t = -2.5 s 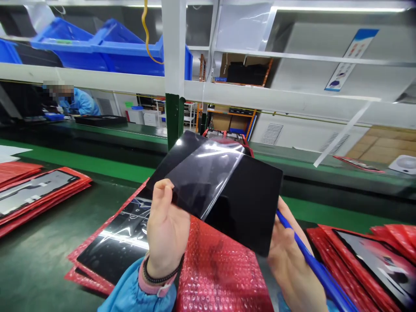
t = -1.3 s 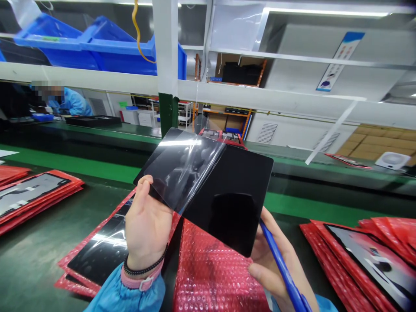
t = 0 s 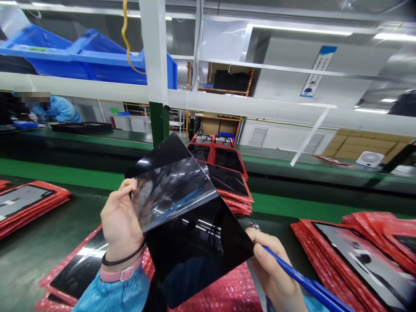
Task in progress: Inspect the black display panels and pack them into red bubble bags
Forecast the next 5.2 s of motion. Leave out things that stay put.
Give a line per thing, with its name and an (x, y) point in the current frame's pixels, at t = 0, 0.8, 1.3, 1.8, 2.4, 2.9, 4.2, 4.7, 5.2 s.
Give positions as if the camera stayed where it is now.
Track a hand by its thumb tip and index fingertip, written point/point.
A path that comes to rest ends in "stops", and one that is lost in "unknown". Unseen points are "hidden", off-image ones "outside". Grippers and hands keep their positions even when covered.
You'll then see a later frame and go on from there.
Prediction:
black display panel: (188, 217) (200, 245) (202, 245) (203, 247) (212, 236) (249, 259) (235, 250) (232, 248) (235, 251)
blue pen: hidden (275, 280) (264, 274) (259, 271) hidden hidden (284, 239) (290, 235) (301, 235)
left hand: (130, 187)/(129, 190) (152, 193)/(161, 209) (152, 196)/(161, 216) (162, 218)/(174, 227) (171, 241)/(187, 252) (193, 251)/(168, 215) (218, 270)/(208, 225) (207, 259)/(215, 213) (191, 217)/(206, 200)

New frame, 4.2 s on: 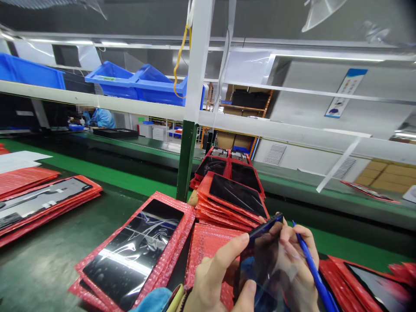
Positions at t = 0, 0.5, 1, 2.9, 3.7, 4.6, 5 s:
black display panel: (261, 273) (258, 269) (259, 273) (238, 279) (220, 285) (131, 250) (139, 246)
red bubble bag: (209, 256) (209, 256) (209, 256) (209, 256) (214, 296) (135, 255) (141, 249)
blue pen: (315, 273) (321, 269) (335, 273) (272, 249) (243, 258) (285, 296) (282, 285)
left hand: (245, 289)/(237, 240) (242, 272)/(245, 230) (221, 230)/(234, 216) (190, 250)/(190, 234) (203, 289)/(194, 275) (137, 221)/(139, 220) (146, 217)/(143, 209)
right hand: (281, 239)/(292, 233) (284, 235)/(293, 229) (291, 238)/(296, 229) (252, 239)/(254, 230) (239, 249)/(244, 240) (281, 281)/(276, 267) (278, 274)/(274, 262)

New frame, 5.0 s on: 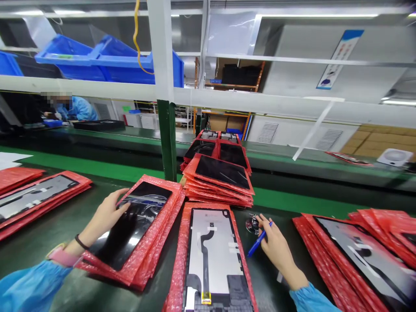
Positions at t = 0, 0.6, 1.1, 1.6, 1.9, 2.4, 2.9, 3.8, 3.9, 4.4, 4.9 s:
black display panel: (214, 260) (214, 260) (214, 260) (218, 257) (215, 237) (214, 210) (209, 203) (222, 198) (222, 201) (236, 203) (225, 199)
blue pen: (260, 239) (267, 266) (255, 267) (265, 259) (294, 254) (301, 239) (274, 220) (277, 213) (282, 216) (288, 242) (289, 238)
left hand: (134, 199)/(131, 193) (186, 254)/(189, 239) (190, 250)/(190, 235) (209, 242)/(207, 233) (207, 231)/(209, 212) (202, 196)/(198, 174) (193, 188)/(190, 167) (207, 209)/(222, 205) (209, 209)/(227, 207) (202, 204)/(208, 205) (171, 178)/(174, 175)
right hand: (257, 232)/(255, 223) (239, 246)/(236, 262) (228, 264)/(242, 277) (237, 246)/(241, 264) (264, 230)/(261, 238) (257, 206)/(247, 205) (237, 199)/(235, 199) (264, 195)/(236, 199) (261, 197)/(242, 206) (264, 217)/(253, 202) (267, 213)/(257, 196)

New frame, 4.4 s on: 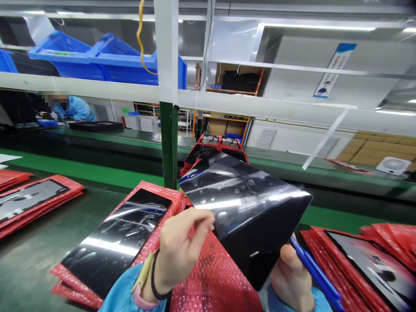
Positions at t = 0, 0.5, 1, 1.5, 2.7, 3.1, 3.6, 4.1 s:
black display panel: (244, 217) (232, 212) (203, 193) (207, 197) (206, 213) (205, 215) (205, 222) (207, 227)
blue pen: (315, 273) (317, 269) (265, 262) (291, 266) (315, 289) (329, 298) (334, 282) (339, 286)
left hand: (209, 222)/(217, 224) (173, 189)/(176, 186) (153, 203)/(157, 207) (151, 189)/(154, 189) (151, 185)/(152, 191) (150, 185)/(150, 191) unknown
right hand: (283, 240)/(266, 218) (286, 234)/(270, 211) (232, 239)/(272, 197) (260, 263)/(254, 195) (262, 244)/(257, 235) (270, 242)/(259, 260) (270, 237)/(257, 240) (268, 242)/(266, 270)

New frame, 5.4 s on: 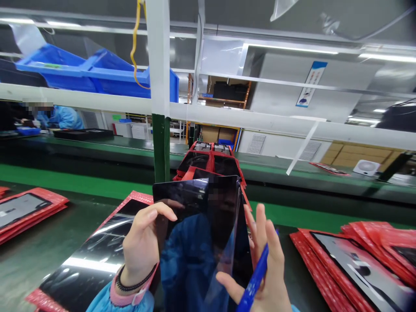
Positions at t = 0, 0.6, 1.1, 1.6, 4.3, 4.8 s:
black display panel: (200, 250) (202, 252) (227, 253) (242, 265) (233, 261) (230, 260)
blue pen: (257, 277) (277, 284) (319, 289) (325, 271) hidden (297, 241)
left hand: (157, 211)/(173, 220) (167, 223)/(177, 231) (190, 257)/(212, 256) (202, 269)/(152, 226) (201, 223)/(210, 233) (202, 223)/(210, 215)
right hand: (225, 265)/(262, 218) (227, 289)/(246, 278) (255, 267)/(266, 268) (277, 249)/(299, 268) (266, 220)/(277, 213) (257, 213)/(267, 211)

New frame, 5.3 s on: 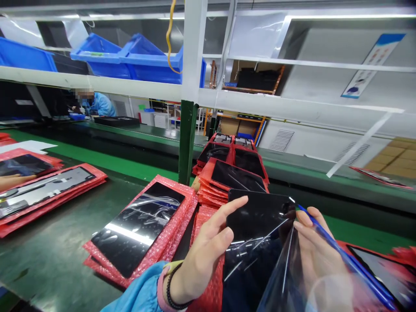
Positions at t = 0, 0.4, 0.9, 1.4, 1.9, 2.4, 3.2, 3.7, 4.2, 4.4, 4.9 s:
black display panel: (260, 256) (258, 257) (245, 261) (224, 285) (220, 283) (194, 278) (137, 227) (140, 229) stops
red bubble bag: (208, 251) (208, 251) (208, 251) (208, 251) (226, 305) (198, 292) (140, 231) stops
blue pen: (344, 257) (342, 259) (317, 262) (259, 244) (259, 259) (290, 284) (282, 274) (300, 303) outside outside (287, 306)
left hand: (232, 225)/(243, 200) (213, 219)/(222, 190) (206, 214)/(214, 197) (196, 269)/(197, 254) (200, 273)/(199, 255) (193, 249)/(193, 238) (140, 204)/(139, 198) (181, 248)/(182, 235) (198, 278)/(199, 258) (201, 276)/(200, 257) (222, 272)/(220, 262)

